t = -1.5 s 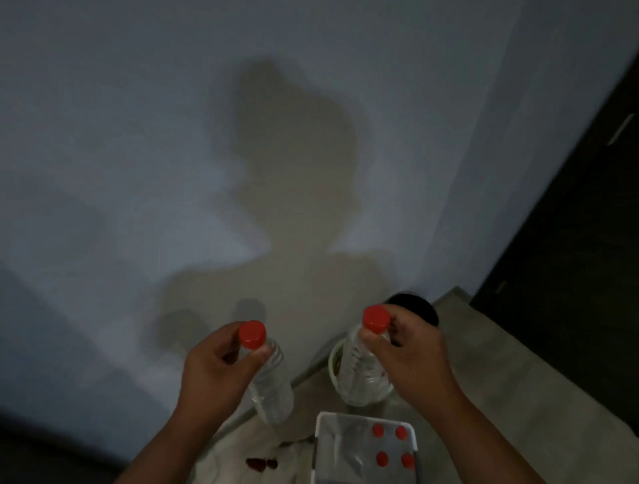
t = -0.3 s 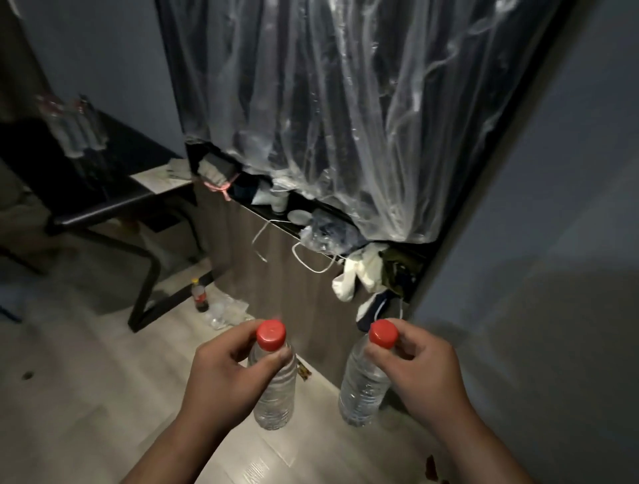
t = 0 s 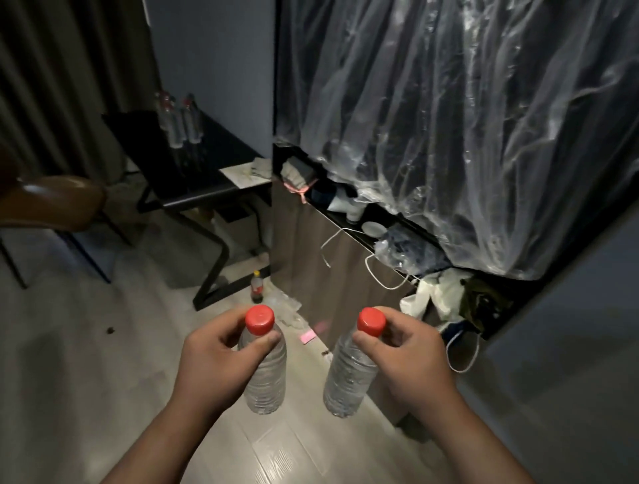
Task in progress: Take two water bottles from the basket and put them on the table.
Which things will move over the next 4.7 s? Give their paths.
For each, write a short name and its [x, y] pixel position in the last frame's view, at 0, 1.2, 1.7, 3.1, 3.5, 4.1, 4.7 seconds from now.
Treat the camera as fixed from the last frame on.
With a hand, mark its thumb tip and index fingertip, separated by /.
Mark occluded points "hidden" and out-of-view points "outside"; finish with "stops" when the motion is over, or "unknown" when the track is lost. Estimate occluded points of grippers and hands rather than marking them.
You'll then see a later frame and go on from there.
red-capped water bottle: [264, 365] [123, 204] [8, 187] [25, 101] [7, 87] [50, 86] [107, 83]
red-capped water bottle: [352, 366] [181, 198] [71, 175] [69, 107] [43, 91] [74, 87] [125, 86]
left hand: [277, 339]/[279, 323] [123, 192]/[114, 176] [13, 175]/outside [25, 91]/[20, 87] [13, 82]/[8, 74] [57, 84]/[54, 77] [112, 83]/[111, 74]
right hand: [353, 339]/[355, 324] [174, 186]/[171, 177] [69, 165]/[65, 157] [63, 101]/[61, 96] [42, 85]/[40, 81] [77, 84]/[75, 79] [127, 84]/[127, 82]

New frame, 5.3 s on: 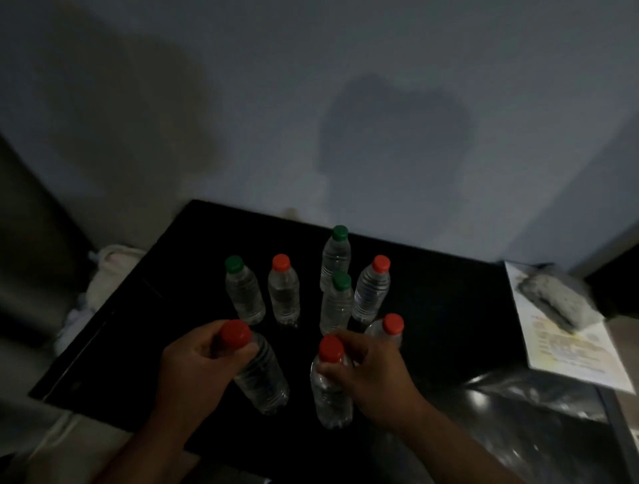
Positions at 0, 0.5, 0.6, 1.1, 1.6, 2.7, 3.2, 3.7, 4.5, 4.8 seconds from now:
red-capped water bottle: [256, 369] [228, 341] [233, 344] [243, 381] [211, 412] [243, 339] [251, 329] stops
red-capped water bottle: [332, 384] [284, 352] [286, 353] [287, 378] [272, 402] [298, 330] [296, 322] stops
left hand: [254, 348]/[252, 335] [248, 339]/[238, 314] [251, 344]/[241, 318] [255, 354]/[255, 341] [234, 367]/[228, 361] [262, 361]/[247, 340] [266, 356]/[254, 330] [244, 400]/[243, 377] [249, 416]/[239, 388] [248, 417]/[237, 388]
right hand: [320, 363]/[324, 360] [292, 338]/[293, 333] [294, 338]/[296, 331] [291, 352]/[294, 344] [276, 373]/[281, 354] [285, 359]/[300, 337] [282, 350]/[293, 336] [295, 418]/[312, 390] [293, 426]/[313, 404] [294, 426]/[316, 405]

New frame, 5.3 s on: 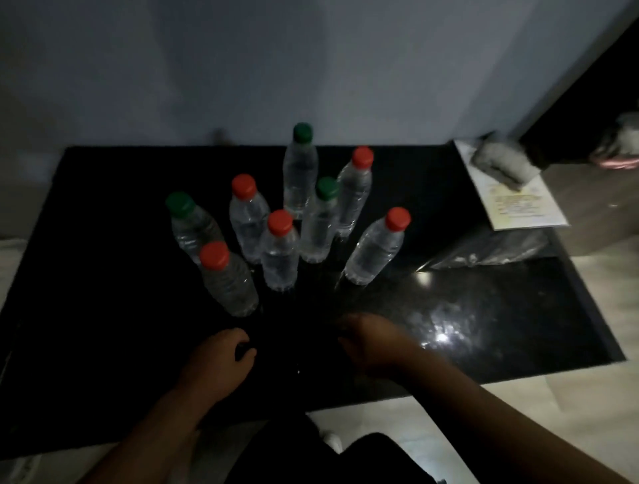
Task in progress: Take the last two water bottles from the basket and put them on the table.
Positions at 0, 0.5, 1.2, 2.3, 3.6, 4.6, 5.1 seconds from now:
left hand: [255, 351]/[250, 348] [492, 290]/[493, 276] outside outside outside outside outside
right hand: [342, 338]/[339, 330] [581, 320]/[574, 302] outside outside outside outside outside

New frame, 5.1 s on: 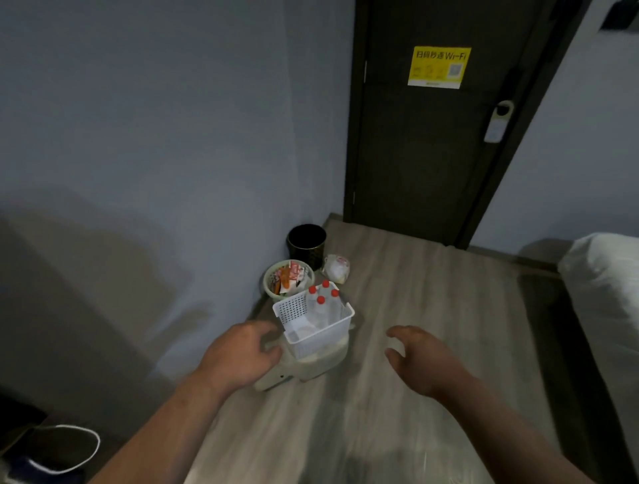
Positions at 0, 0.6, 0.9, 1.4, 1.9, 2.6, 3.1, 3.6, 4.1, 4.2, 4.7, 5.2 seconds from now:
red-capped water bottle: [319, 312] [319, 312] [319, 312] [319, 312] [319, 312] [319, 307] [299, 271] [262, 233] [260, 230] [261, 232] [233, 302] outside
red-capped water bottle: [333, 305] [333, 305] [333, 305] [333, 305] [333, 305] [335, 299] [325, 261] [297, 229] [291, 209] [291, 210] [251, 261] [142, 482]
left hand: [282, 345]/[281, 327] [281, 267]/[282, 267] [289, 259]/[287, 262] [312, 277]/[306, 274] [325, 302]/[319, 296] [324, 299]/[318, 297] [304, 261]/[296, 257] [267, 223]/[262, 208] [255, 209]/[251, 198] [256, 212]/[255, 200] [222, 269]/[214, 258] outside
right hand: [386, 347]/[386, 327] [363, 272]/[364, 265] [359, 262]/[361, 256] [354, 270]/[352, 266] [333, 301]/[332, 292] [331, 297]/[330, 289] [321, 258]/[322, 248] [294, 219]/[299, 210] [282, 198]/[284, 188] [281, 199]/[280, 189] [238, 255]/[228, 241] outside

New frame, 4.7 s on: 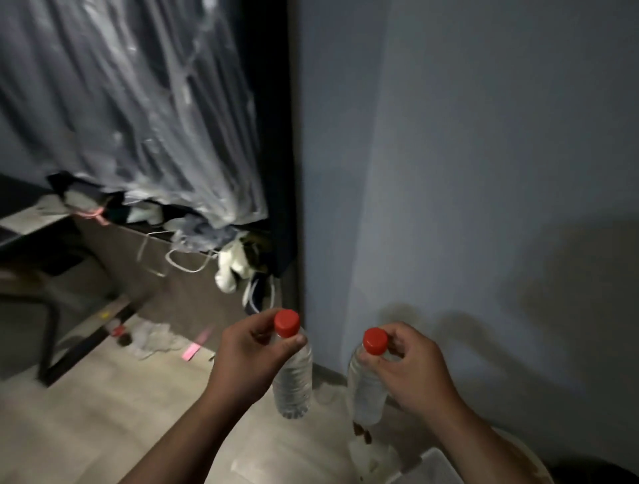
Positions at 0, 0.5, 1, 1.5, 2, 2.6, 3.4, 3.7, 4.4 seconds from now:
red-capped water bottle: [292, 368] [67, 365] outside outside outside outside outside outside outside
red-capped water bottle: [368, 380] [156, 338] [34, 311] [1, 250] outside outside outside outside outside
left hand: [306, 341]/[304, 326] [67, 329]/[47, 312] outside outside outside outside outside outside outside
right hand: [360, 359]/[367, 340] [145, 324]/[144, 307] [22, 295]/[9, 273] outside outside outside outside outside outside

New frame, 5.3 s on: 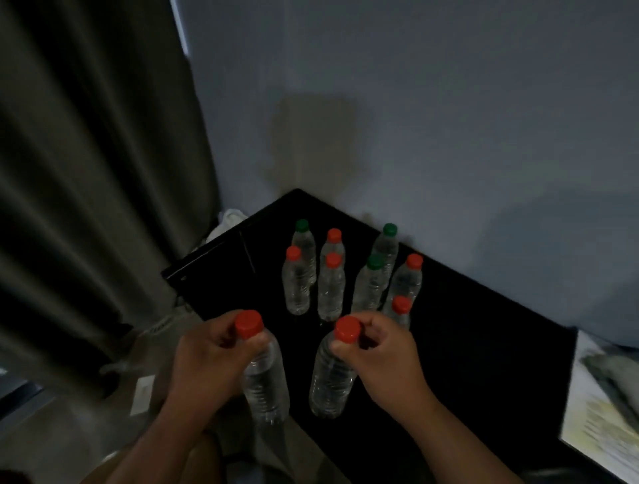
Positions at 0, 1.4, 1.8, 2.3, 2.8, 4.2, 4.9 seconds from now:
red-capped water bottle: [263, 369] [338, 312] [317, 340] [315, 347] [327, 351] [370, 317] [370, 317]
red-capped water bottle: [334, 370] [384, 369] [377, 384] [378, 393] [383, 397] [432, 362] [432, 362]
left hand: [270, 339]/[265, 321] [351, 303]/[360, 296] [327, 321]/[336, 313] [333, 330]/[328, 326] [332, 358]/[340, 322] [310, 397]/[325, 360] [308, 406]/[324, 367]
right hand: [332, 345]/[339, 329] [387, 342]/[401, 334] [371, 350]/[381, 342] [363, 368]/[366, 364] [349, 388]/[382, 375] [347, 407]/[379, 403] [340, 413]/[375, 417]

